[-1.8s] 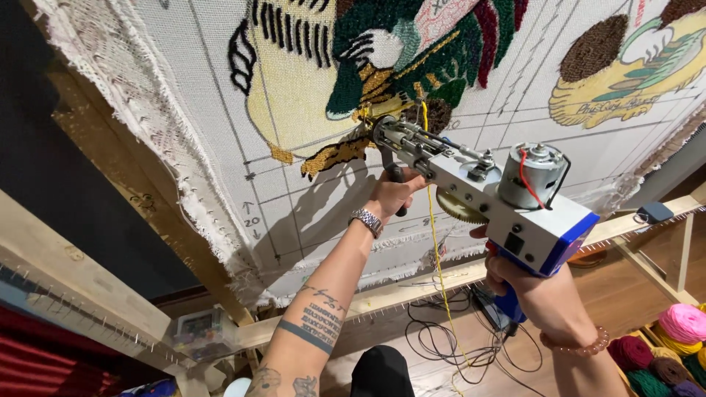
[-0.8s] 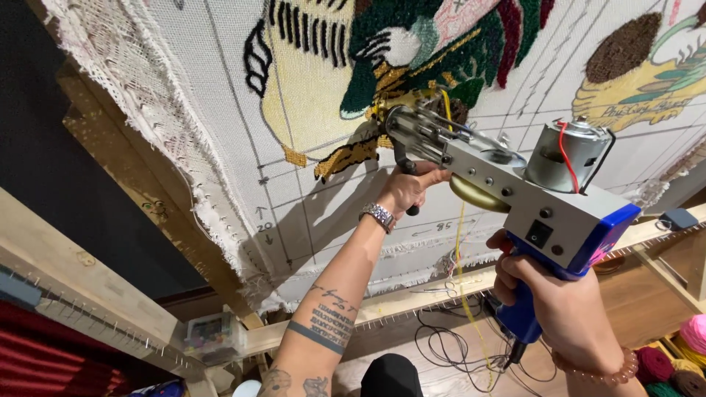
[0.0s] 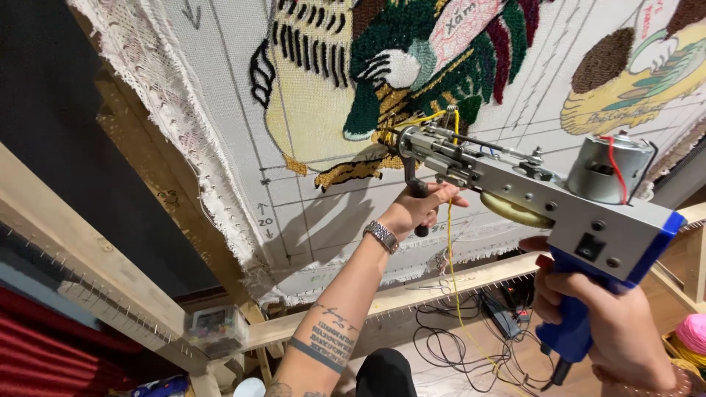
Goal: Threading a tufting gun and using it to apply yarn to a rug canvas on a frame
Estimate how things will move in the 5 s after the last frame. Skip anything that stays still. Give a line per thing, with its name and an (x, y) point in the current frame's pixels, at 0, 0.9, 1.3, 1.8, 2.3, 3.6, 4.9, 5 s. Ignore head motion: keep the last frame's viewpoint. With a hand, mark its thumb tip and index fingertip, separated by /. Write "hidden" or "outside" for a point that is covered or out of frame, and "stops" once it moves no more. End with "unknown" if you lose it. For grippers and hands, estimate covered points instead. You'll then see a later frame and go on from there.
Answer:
blue and silver tufting gun: (552, 204) (571, 222) (563, 218) (568, 219) (534, 201) (487, 187) (597, 238) (603, 240)
yellow yarn strand: (449, 229) (466, 251) (457, 248) (457, 248) (448, 235) (434, 211) (531, 263) (528, 264)
left hand: (455, 187)/(460, 199) (475, 210)/(483, 212) (469, 208)/(477, 210) (470, 212)/(473, 222) (460, 194)/(461, 203) (431, 168)/(425, 168) (499, 215)/(504, 218) (502, 214)/(502, 226)
right hand: (545, 276)/(537, 260) (575, 304)/(544, 262) (566, 294)/(533, 256) (570, 298)/(539, 256) (530, 272)/(507, 244) (469, 237)/(471, 225) (595, 315)/(575, 297) (600, 318)/(577, 286)

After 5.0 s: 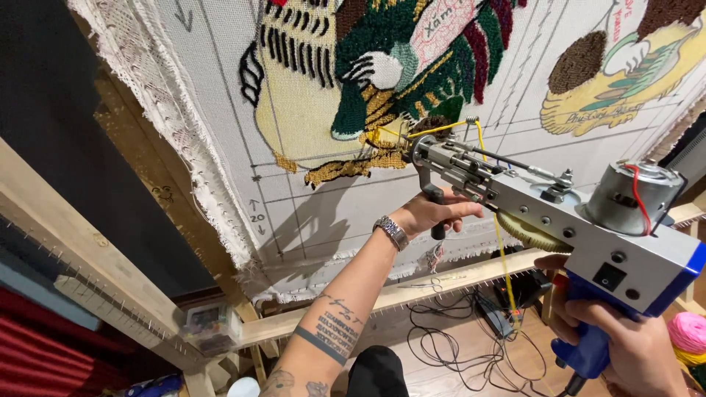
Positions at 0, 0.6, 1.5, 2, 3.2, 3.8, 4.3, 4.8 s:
blue and silver tufting gun: (570, 229) (634, 256) (618, 257) (611, 240) (603, 268) (602, 300) (518, 260) (507, 269)
yellow yarn strand: (503, 254) (526, 273) (497, 279) (520, 262) (489, 292) (488, 317) (635, 337) (552, 309)
left hand: (479, 207)/(480, 219) (505, 229)/(475, 219) (501, 252)/(508, 256) (386, 138)/(370, 127) (479, 249)/(477, 256) (483, 262)/(478, 252) (442, 236)/(435, 244) (438, 248)/(425, 256)
right hand: (566, 301)/(546, 273) (628, 329)/(588, 282) (627, 337)/(582, 292) (613, 318)/(574, 281) (619, 348)/(596, 330) (482, 342)/(481, 335) outside unknown

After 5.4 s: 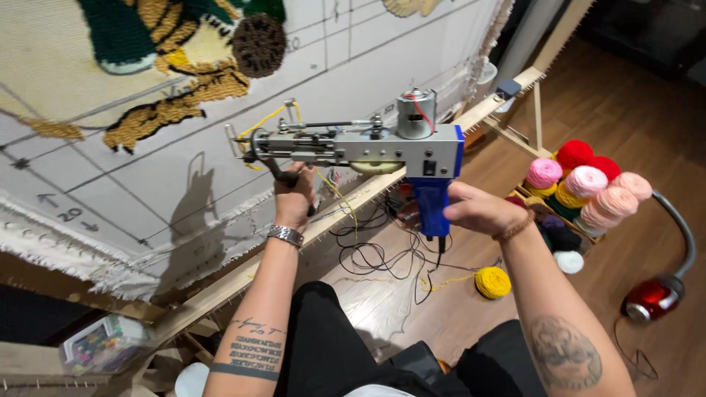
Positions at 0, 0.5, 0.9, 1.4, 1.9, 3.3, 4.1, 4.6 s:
blue and silver tufting gun: (395, 149) (422, 144) (440, 140) (448, 145) (448, 148) (447, 156) (443, 158) (416, 147)
yellow yarn strand: (336, 196) (322, 213) (339, 205) (336, 203) (338, 208) (337, 207) (338, 205) (313, 217)
left hand: (312, 169)/(311, 162) (336, 168)/(338, 170) (340, 174)/(349, 168) (345, 188)/(346, 190) (333, 193)/(341, 202) (282, 142)/(281, 139) (230, 167)/(231, 163) (329, 172)/(317, 160)
right hand: (440, 209)/(410, 191) (420, 174)/(429, 189) (437, 172)/(444, 172) (447, 172)/(446, 183) (454, 180)/(452, 179) (454, 187)/(446, 186) (447, 185)/(441, 186) (422, 182)/(418, 177)

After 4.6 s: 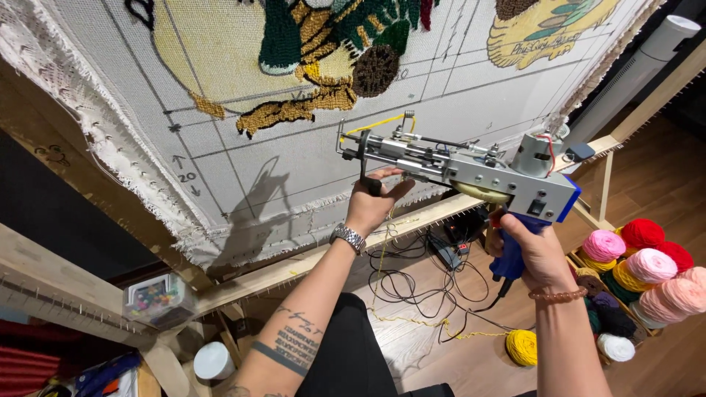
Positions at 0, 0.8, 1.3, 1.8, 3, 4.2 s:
blue and silver tufting gun: (504, 183) (484, 155) (477, 144) (481, 143) (451, 124) (421, 105)
yellow yarn strand: (388, 226) (377, 197) (369, 191) (374, 189) (366, 178) (350, 152)
left hand: (413, 188)/(403, 176) (394, 142)/(388, 148) (389, 138)/(375, 149) (388, 138)/(377, 150) (384, 123)/(376, 135) (360, 97)/(358, 107)
right hand: (503, 216)/(498, 212) (472, 210)/(462, 200) (471, 201)/(456, 192) (474, 202)/(459, 194) (436, 186)/(435, 184) (399, 159)/(398, 155)

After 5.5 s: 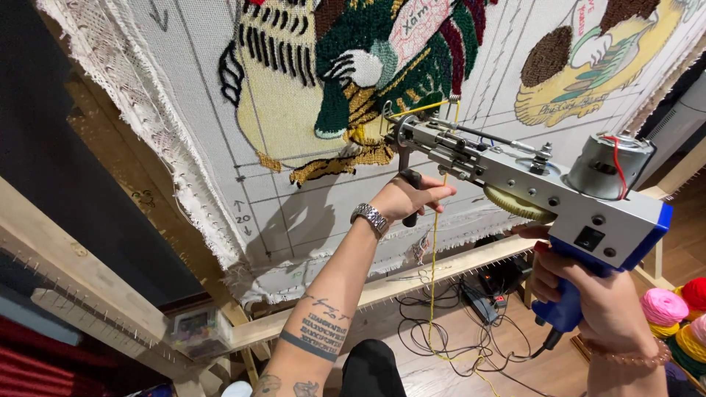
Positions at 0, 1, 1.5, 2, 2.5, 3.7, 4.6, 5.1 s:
blue and silver tufting gun: (552, 198) (509, 192) (470, 179) (446, 173) (452, 164) (549, 201) (495, 188) (455, 179)
yellow yarn strand: (435, 232) (415, 226) (402, 219) (389, 210) (396, 206) (442, 232) (419, 225) (414, 218)
left hand: (452, 189)/(455, 193) (431, 194)/(415, 200) (414, 173)/(412, 178) (399, 168)/(394, 171) (404, 159)/(397, 159) (453, 190)/(456, 198) (427, 183)/(427, 195) (408, 174)/(394, 174)
right hand: (546, 255)/(519, 234) (507, 244)/(486, 230) (465, 230)/(456, 221) (433, 222)/(429, 215) (436, 214)/(435, 208) (539, 261)/(516, 237) (491, 239)/(472, 226) (452, 229)/(441, 217)

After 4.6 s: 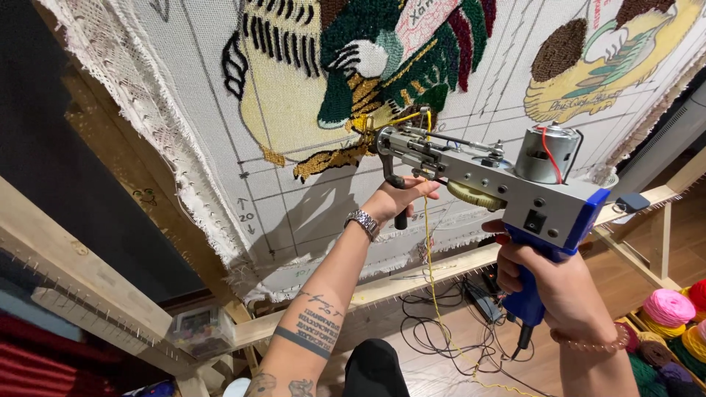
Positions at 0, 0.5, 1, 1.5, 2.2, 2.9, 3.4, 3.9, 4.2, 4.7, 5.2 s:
blue and silver tufting gun: (507, 189) (464, 179) (455, 175) (462, 166) (477, 163) (552, 204) (581, 216) (598, 234) (608, 236) (589, 228) (567, 217)
yellow yarn strand: (427, 226) (422, 218) (412, 212) (418, 203) (459, 200) (490, 234) (511, 241) (497, 258) (484, 258) (471, 255) (459, 248)
left hand: (436, 182)/(435, 194) (415, 173)/(400, 173) (406, 167)/(406, 172) (412, 158)/(404, 166) (419, 153)/(422, 157) (472, 189)/(464, 195) (488, 196)/(474, 202) (504, 216)/(507, 222) (501, 233)/(501, 237) (488, 228)/(475, 233) (471, 212)/(473, 220)
right hand: (505, 242)/(484, 228) (463, 231)/(451, 219) (446, 220)/(441, 216) (454, 208)/(447, 205) (473, 209)/(460, 207) (553, 266)/(537, 244) (583, 283)/(568, 277) (600, 296)/(581, 283) (608, 294)/(575, 275) (585, 289)/(558, 271) (568, 278)/(544, 260)

